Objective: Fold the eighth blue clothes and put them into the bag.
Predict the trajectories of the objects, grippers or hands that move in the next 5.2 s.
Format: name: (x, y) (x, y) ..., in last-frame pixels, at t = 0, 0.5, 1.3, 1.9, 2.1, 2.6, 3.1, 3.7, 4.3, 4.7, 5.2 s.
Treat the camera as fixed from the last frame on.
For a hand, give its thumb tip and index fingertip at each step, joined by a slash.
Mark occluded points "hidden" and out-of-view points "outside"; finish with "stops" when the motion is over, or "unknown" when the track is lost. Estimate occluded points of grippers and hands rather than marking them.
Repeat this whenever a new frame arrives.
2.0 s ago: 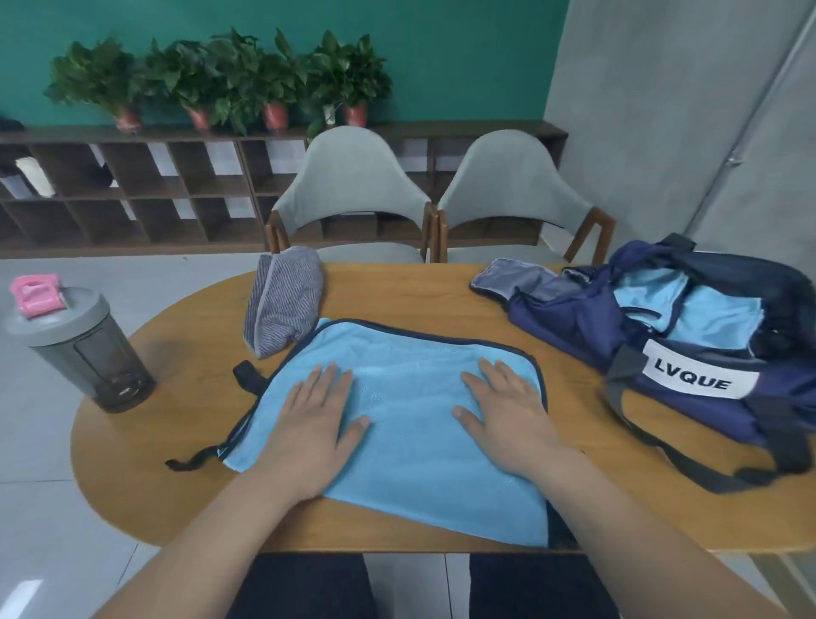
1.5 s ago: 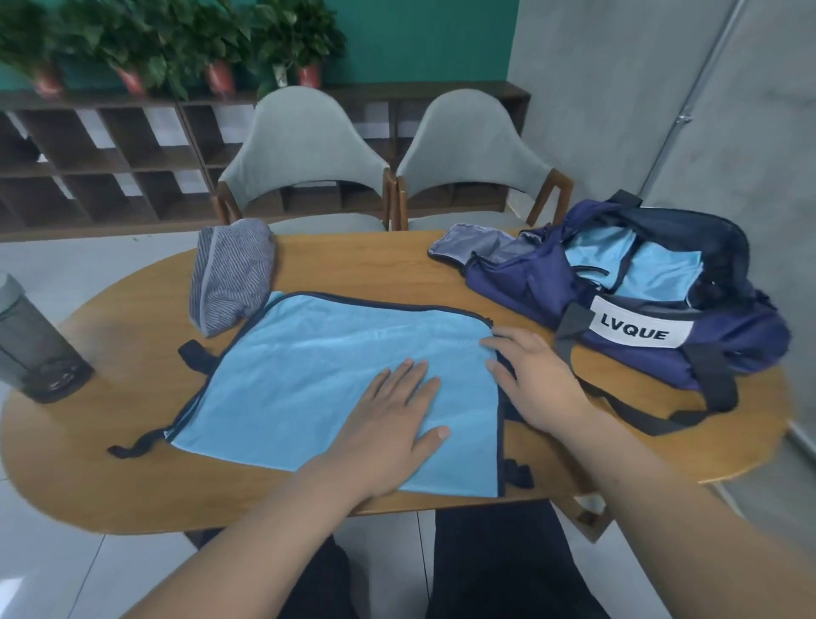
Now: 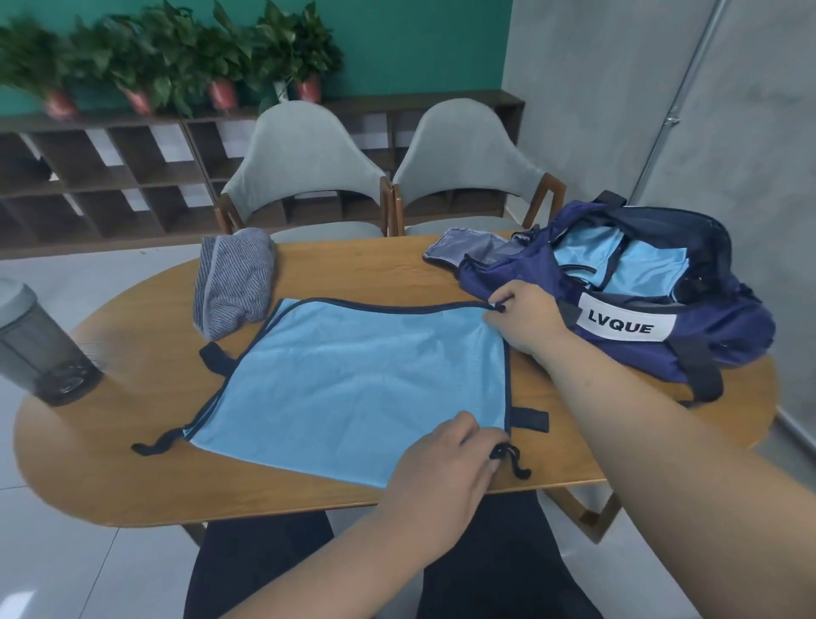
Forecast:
light blue garment with dark trim: (363, 387) (329, 377) (314, 390) (342, 390) stops
left hand: (492, 455)/(504, 437) (410, 386)/(416, 372) (203, 408)/(202, 408) (238, 350)/(222, 351) (246, 350)/(227, 355) (242, 352)/(227, 358) (237, 359)/(248, 350) (261, 360)/(266, 344) (326, 388)/(293, 343) (309, 386)/(279, 359) (314, 386)/(283, 342)
right hand: (489, 313)/(493, 304) (440, 266)/(444, 265) (333, 300)/(327, 287) (407, 322)/(408, 301) (400, 328)/(398, 306) (405, 314)/(403, 306) (401, 320)/(404, 298) (370, 354)/(368, 331) (319, 343)/(297, 326) (273, 342)/(251, 322) (266, 317)/(276, 304)

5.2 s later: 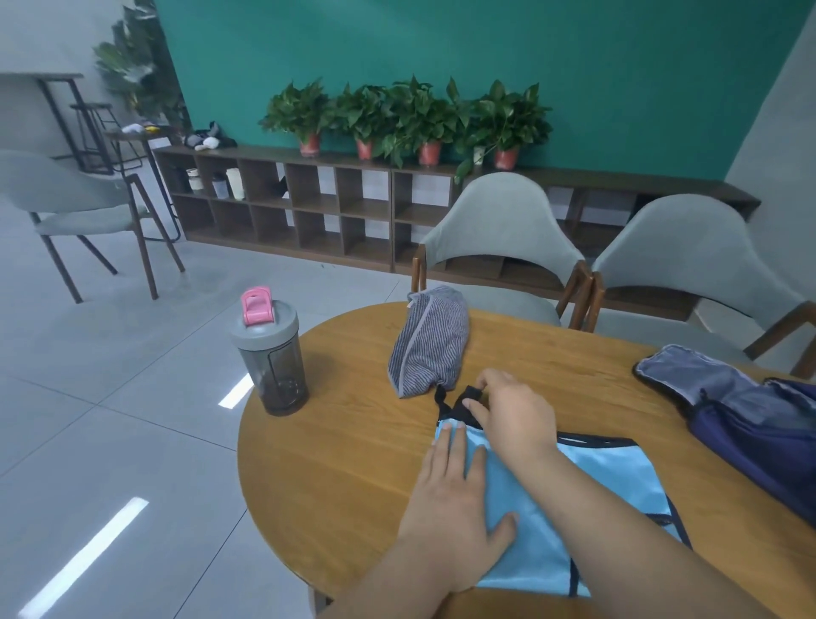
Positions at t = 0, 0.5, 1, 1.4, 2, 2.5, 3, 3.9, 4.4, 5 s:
light blue garment with dark trim: (542, 517) (535, 510) (571, 513) (574, 505) (579, 509) (576, 504) (575, 515) (569, 511) (571, 513) (595, 521)
left hand: (516, 509)/(483, 437) (533, 528)/(480, 436) (556, 496)/(525, 434) (546, 491)/(530, 434) (547, 462)/(515, 420) (565, 482)/(522, 413) (603, 505)/(562, 435) outside/(704, 574) outside outside
right hand: (467, 399)/(480, 388) (570, 484)/(555, 445) (606, 485)/(602, 444) (562, 512)/(555, 465) (616, 485)/(616, 445) (610, 484)/(620, 439) (670, 486)/(666, 452) (673, 476)/(678, 471) (668, 491)/(686, 484) (696, 492)/(716, 477)

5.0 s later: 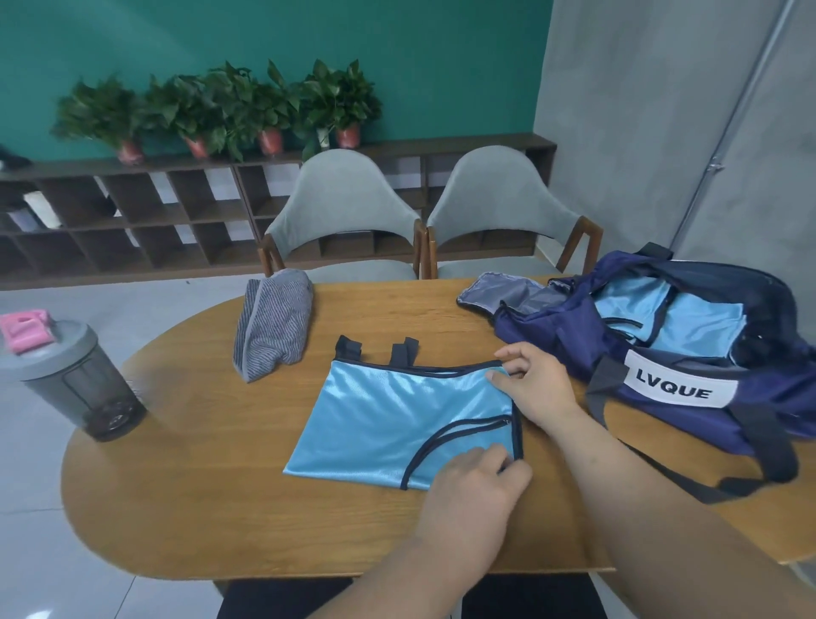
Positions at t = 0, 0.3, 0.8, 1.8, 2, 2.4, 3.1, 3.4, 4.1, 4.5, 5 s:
light blue garment with dark trim: (414, 424) (399, 426) (381, 434) (351, 437) (349, 433) (352, 430) (348, 433) (345, 426) (355, 407) (359, 410) (371, 409)
left hand: (498, 501)/(515, 488) (479, 431)/(502, 430) (354, 442)/(352, 442) (302, 486)/(300, 470) (289, 464)/(284, 444) (333, 406)/(329, 370) (332, 420)/(332, 388) (333, 454)/(334, 422) (343, 457)/(343, 452) (323, 473)/(327, 467) (336, 465)/(330, 474)
right hand: (486, 376)/(496, 360) (481, 356)/(486, 340) (369, 350)/(371, 337) (332, 383)/(325, 375) (334, 399)/(321, 372) (355, 424)/(354, 389) (349, 423)/(353, 391) (368, 439)/(369, 410) (402, 454)/(417, 444) (419, 462)/(412, 441) (430, 463)/(417, 452)

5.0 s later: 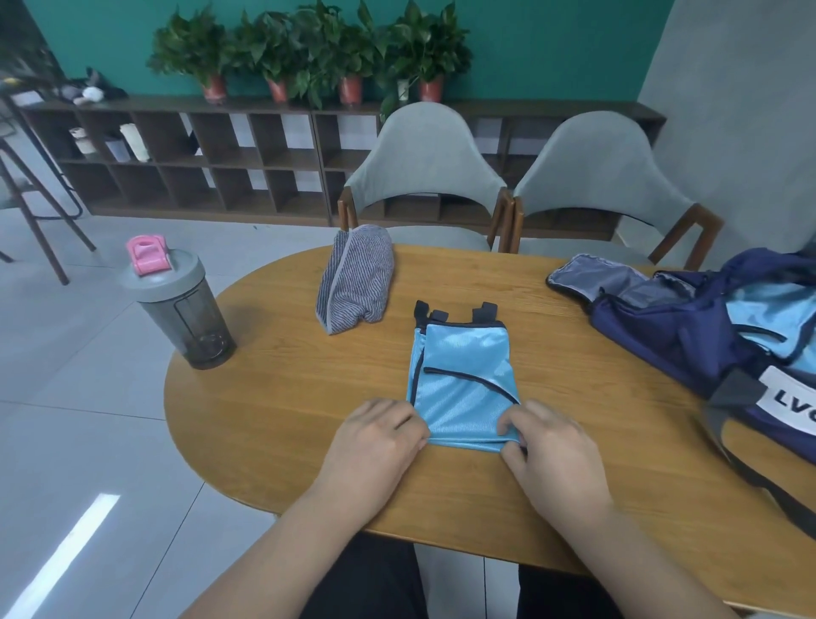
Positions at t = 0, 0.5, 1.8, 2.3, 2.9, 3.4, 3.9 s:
left hand: (423, 433)/(416, 441) (454, 355)/(459, 329) (443, 394)/(445, 358) (443, 439)/(437, 418) (427, 411)/(428, 396) (432, 349)/(439, 346) (426, 352)/(429, 355)
right hand: (519, 449)/(508, 436) (487, 353)/(487, 318) (487, 430)/(487, 378) (499, 442)/(499, 432) (509, 427)/(501, 415) (500, 341)/(490, 339) (495, 345)/(484, 352)

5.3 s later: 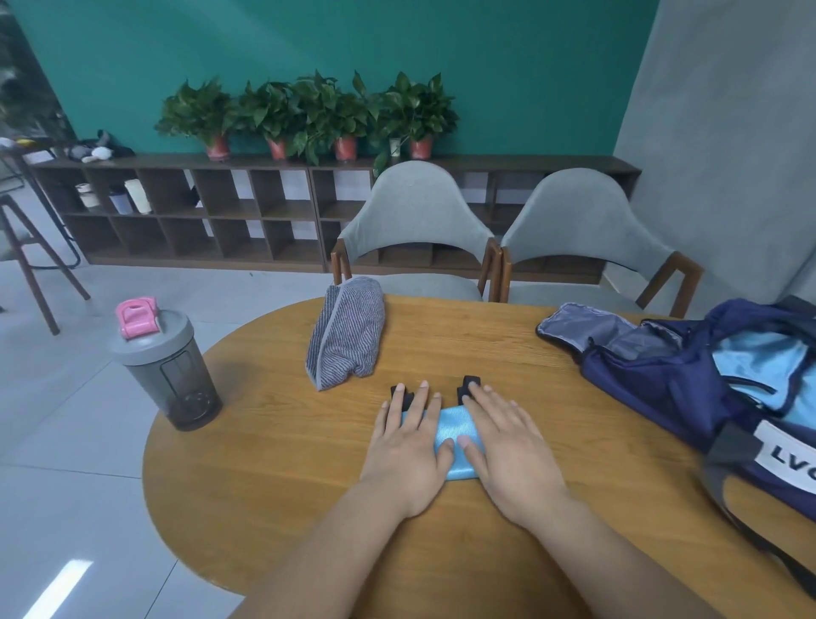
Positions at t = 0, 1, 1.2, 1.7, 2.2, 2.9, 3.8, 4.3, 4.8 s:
light blue garment with dark trim: (455, 442) (454, 440) (458, 441) (473, 451) (479, 447) (563, 440) outside outside outside
left hand: (449, 434)/(436, 390) (424, 416)/(409, 376) (421, 414)/(409, 379) (414, 416)/(415, 409) (469, 414)/(446, 426) (557, 425)/(544, 402) outside outside outside
right hand: (467, 431)/(468, 394) (446, 409)/(440, 394) (457, 407)/(456, 400) (505, 428)/(507, 440) (507, 429)/(523, 404) (596, 420)/(604, 408) outside outside outside

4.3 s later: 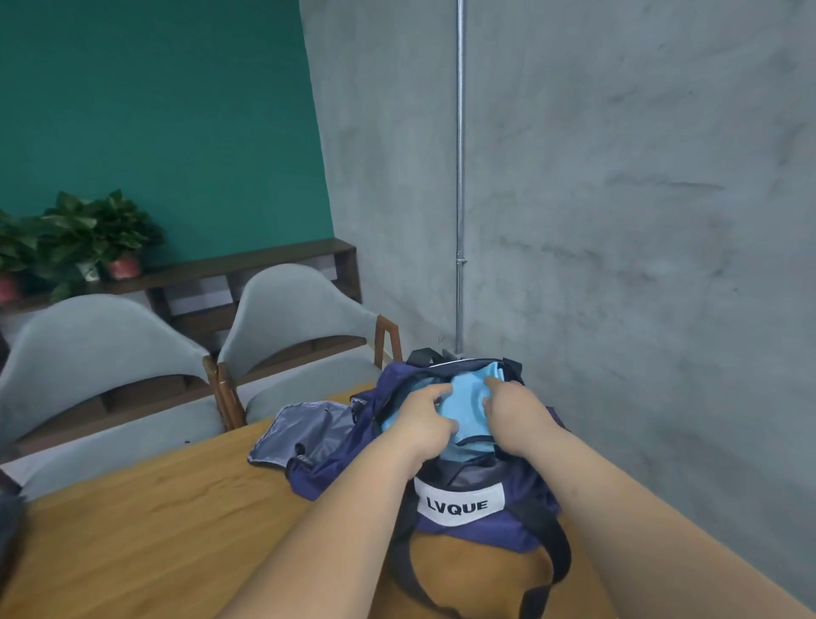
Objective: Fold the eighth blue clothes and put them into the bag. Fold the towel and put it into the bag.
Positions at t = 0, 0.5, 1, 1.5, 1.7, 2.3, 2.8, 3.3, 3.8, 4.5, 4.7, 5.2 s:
light blue garment with dark trim: (471, 408) (467, 401) (470, 410) (467, 404) (468, 403) (470, 427) (470, 427) hidden hidden hidden hidden hidden
grey striped towel: (8, 536) (8, 536) (8, 536) (8, 536) (8, 536) (8, 536) (8, 536) (8, 536) (33, 576) (79, 582) (62, 597) (167, 576)
left hand: (455, 425)/(452, 384) (450, 444)/(452, 422) (440, 432)/(426, 411) (442, 452)/(435, 417) (426, 451)/(420, 411) (312, 510)/(306, 450) outside/(117, 606) outside outside outside outside outside
right hand: (496, 406)/(494, 387) (470, 416)/(469, 398) (445, 433)/(464, 401) (444, 430)/(461, 397) (436, 427)/(454, 393) (329, 472)/(349, 423) outside/(177, 565) outside outside outside outside (174, 602)/(197, 580)

